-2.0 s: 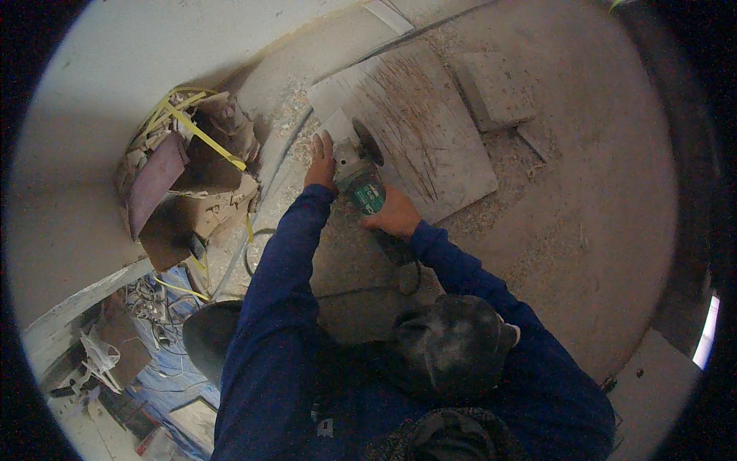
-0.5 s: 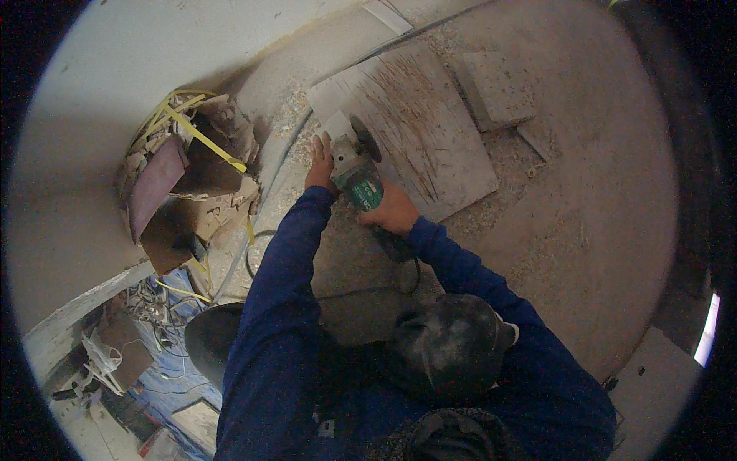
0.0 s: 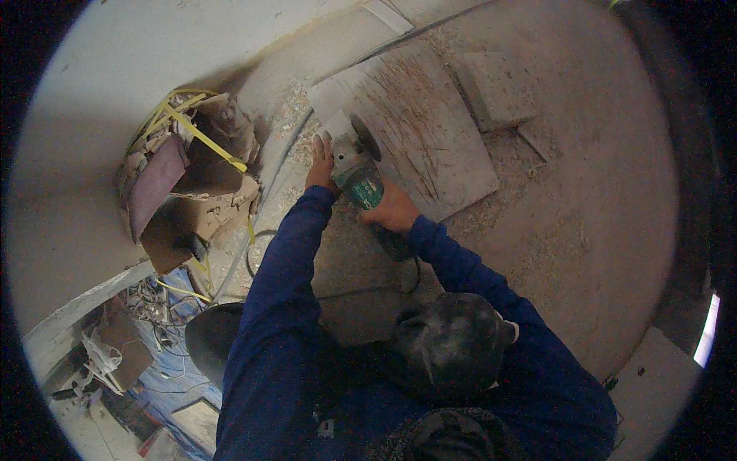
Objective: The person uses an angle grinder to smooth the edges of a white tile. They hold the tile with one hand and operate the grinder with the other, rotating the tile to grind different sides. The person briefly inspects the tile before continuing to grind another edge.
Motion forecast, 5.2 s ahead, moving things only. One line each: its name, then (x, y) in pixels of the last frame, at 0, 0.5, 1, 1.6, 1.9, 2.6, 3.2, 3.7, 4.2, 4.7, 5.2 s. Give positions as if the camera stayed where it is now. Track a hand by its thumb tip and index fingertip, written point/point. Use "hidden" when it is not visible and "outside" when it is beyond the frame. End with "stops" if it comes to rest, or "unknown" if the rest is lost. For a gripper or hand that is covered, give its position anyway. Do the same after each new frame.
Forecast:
green angle grinder: (363, 187) (361, 184) (360, 183) (359, 181) (359, 180) (357, 178) stops
left hand: (339, 176)/(327, 137) (342, 159)/(330, 139) (340, 167)/(339, 140) (346, 166)/(338, 136) (344, 173)/(341, 141) (343, 172)/(339, 144) (344, 172)/(340, 142) (343, 170)/(339, 146) stops

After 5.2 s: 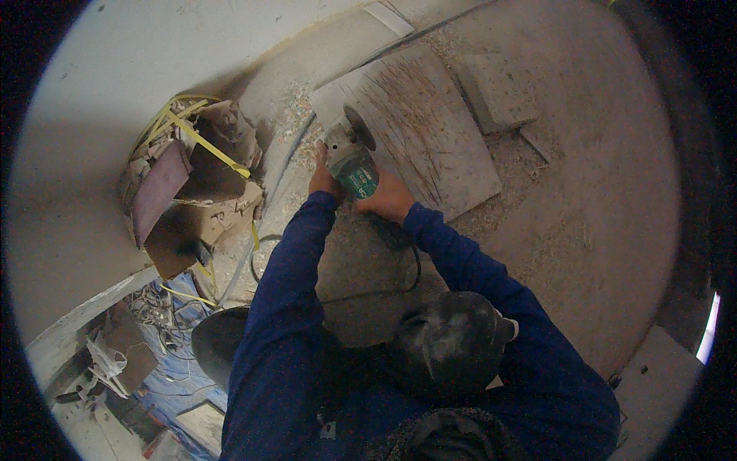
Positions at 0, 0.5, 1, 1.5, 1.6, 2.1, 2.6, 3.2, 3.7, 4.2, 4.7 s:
green angle grinder: (357, 177) (357, 177) (358, 178) (353, 168) (353, 165) (392, 212) (391, 238) (391, 239) (389, 236) (387, 231) (384, 223)
small square white tile: (336, 135) (337, 134) (337, 134) (335, 133) (334, 134) (335, 148) (337, 154) (342, 153) stops
left hand: (347, 169)/(346, 151) (347, 170)/(345, 152) (348, 173)/(344, 152) (350, 178)/(344, 148) (351, 181)/(342, 146) (343, 191)/(317, 140) (342, 188)/(318, 138) stops
right hand: (356, 207)/(366, 174) (356, 208)/(365, 174) (356, 208)/(364, 176) (353, 201)/(361, 169) (354, 197)/(364, 166) (391, 240)/(402, 205) (393, 269)/(403, 230) (391, 269)/(400, 233) (389, 268)/(399, 234) (386, 262)/(397, 226) (384, 253)/(394, 220)

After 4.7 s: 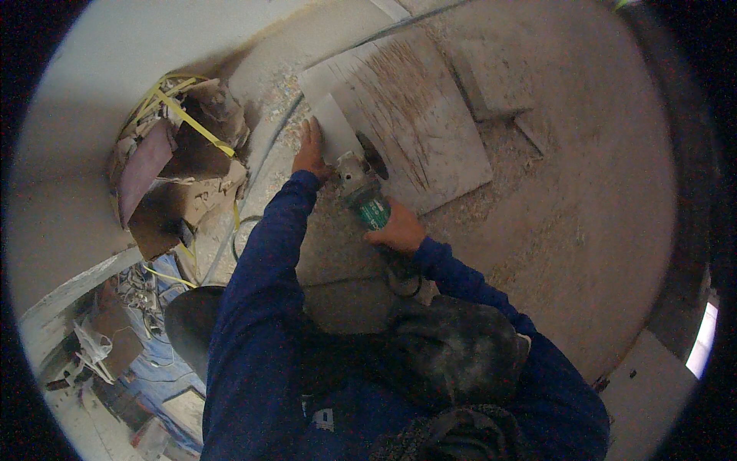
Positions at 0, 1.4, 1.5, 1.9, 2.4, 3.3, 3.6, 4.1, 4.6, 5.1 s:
green angle grinder: (368, 206) (441, 222) (443, 220) (437, 223) (413, 225) (384, 227) (385, 229) (381, 228) (369, 233) (344, 238)
small square white tile: (333, 133) (336, 139) (337, 142) (334, 144) (211, 197) (187, 232) (191, 227) (200, 225) (213, 209) (219, 207)
left hand: (332, 169)/(311, 117) (333, 144)/(306, 104) (325, 133)/(284, 111) (309, 152)/(312, 154) (202, 211)/(201, 203) (184, 242)/(183, 236) (188, 238)/(187, 232) (194, 234)/(194, 228) (210, 221)/(209, 215) (217, 218)/(211, 214)
right hand: (367, 237)/(379, 204) (428, 249)/(441, 226) (429, 250)/(442, 227) (424, 255)/(439, 225) (407, 261)/(412, 232) (388, 268)/(389, 210) (389, 268)/(392, 211) (389, 273)/(385, 214) (377, 269)/(379, 216) (359, 272)/(356, 219)

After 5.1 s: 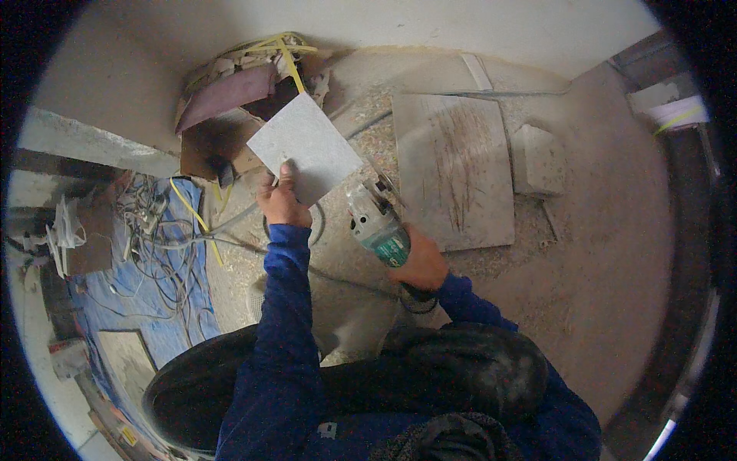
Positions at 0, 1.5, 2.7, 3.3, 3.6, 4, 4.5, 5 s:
green angle grinder: (386, 237) (389, 239) (464, 239) (478, 223) (481, 219) (494, 217) (493, 211) (499, 224)
small square white tile: (304, 150) (310, 153) (390, 184) stops
left hand: (285, 164)/(279, 159) (294, 163)/(291, 159) (372, 184)/(362, 183) (441, 265)/(438, 253) (456, 290)/(459, 271) (460, 273)/(452, 235) (476, 265)/(463, 236) (398, 192)/(354, 180)
right hand: (388, 272)/(401, 226) (388, 272)/(402, 223) (446, 269)/(458, 244) (469, 252)/(461, 236) (470, 247)/(462, 228) (479, 221)/(488, 209) (479, 213)/(484, 210) (490, 229)/(485, 224)

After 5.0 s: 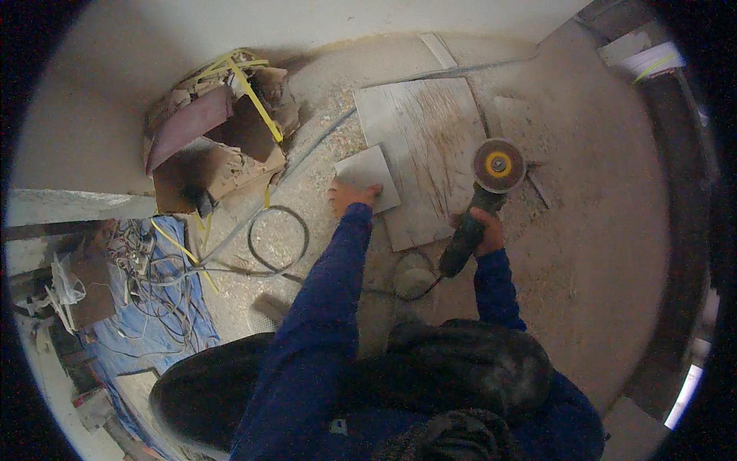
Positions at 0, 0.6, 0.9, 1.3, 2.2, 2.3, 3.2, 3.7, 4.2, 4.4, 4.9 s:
green angle grinder: (484, 205) (465, 188) (421, 171) (401, 177) (405, 184) (405, 184) (409, 181) stops
small square white tile: (368, 180) (333, 164) (289, 164) (274, 170) (268, 169) (268, 168) (291, 174) (306, 174) (300, 175) stops
left hand: (376, 188)/(330, 184) (318, 161)/(313, 156) (278, 159)/(267, 152) (271, 163)/(257, 156) (262, 162)/(251, 158) (262, 162)/(251, 158) (290, 167)/(279, 160) (304, 170)/(290, 162) (301, 168)/(286, 160) (297, 165)/(282, 158) (297, 164)/(281, 156)
right hand: (475, 211)/(470, 207) (449, 204)/(463, 180) (411, 192)/(427, 157) (393, 199)/(403, 159) (403, 210)/(410, 170) (403, 210)/(411, 170) (404, 206)/(415, 170) (404, 201)/(418, 169) (401, 206)/(414, 164) (402, 206)/(415, 165) (403, 205)/(415, 171)

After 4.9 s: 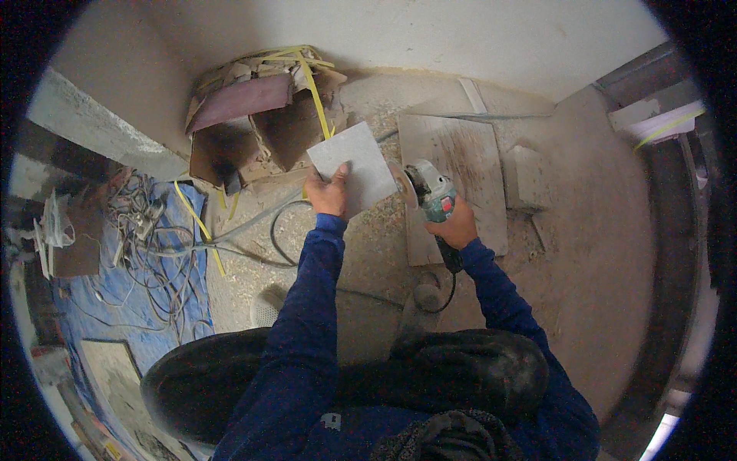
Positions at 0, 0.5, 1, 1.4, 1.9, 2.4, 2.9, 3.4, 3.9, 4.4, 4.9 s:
small square white tile: (352, 169) (355, 171) (360, 174) (362, 178) (367, 182) (371, 185) (373, 187) (376, 189) (375, 189) (377, 191) (371, 184)
left hand: (346, 165)/(330, 154) (350, 166)/(335, 156) (355, 170)/(342, 161) (357, 173)/(343, 164) (362, 177)/(346, 166) (366, 180)/(351, 169) (368, 182)/(354, 170) (370, 184)/(356, 172) (371, 184)/(356, 173) (372, 186)/(358, 175) (367, 180)/(352, 169)

